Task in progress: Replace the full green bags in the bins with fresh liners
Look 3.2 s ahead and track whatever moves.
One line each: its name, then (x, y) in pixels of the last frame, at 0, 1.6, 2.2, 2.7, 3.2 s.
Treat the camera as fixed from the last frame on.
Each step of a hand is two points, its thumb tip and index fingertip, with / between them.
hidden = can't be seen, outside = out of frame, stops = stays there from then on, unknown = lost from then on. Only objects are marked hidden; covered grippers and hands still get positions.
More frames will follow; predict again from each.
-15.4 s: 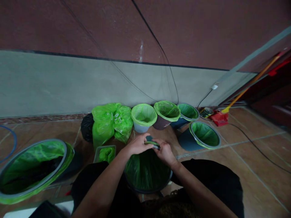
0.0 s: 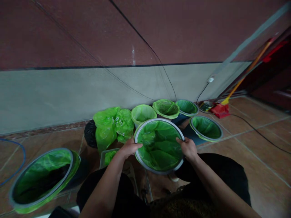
gray-rimmed bin with green liner: (159, 146) (176, 160) (171, 157) (165, 150) (163, 144)
left hand: (142, 145)/(142, 141) (149, 148)/(153, 146) (148, 147)/(151, 145) (145, 146)/(148, 147) (150, 142)/(147, 139)

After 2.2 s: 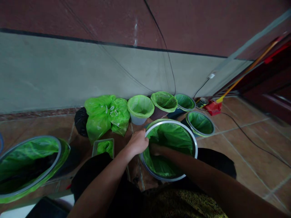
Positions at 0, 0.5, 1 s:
gray-rimmed bin with green liner: (169, 150) (163, 143) (159, 137)
left hand: (146, 139)/(148, 137) (142, 138)/(144, 140) (146, 134)/(144, 131)

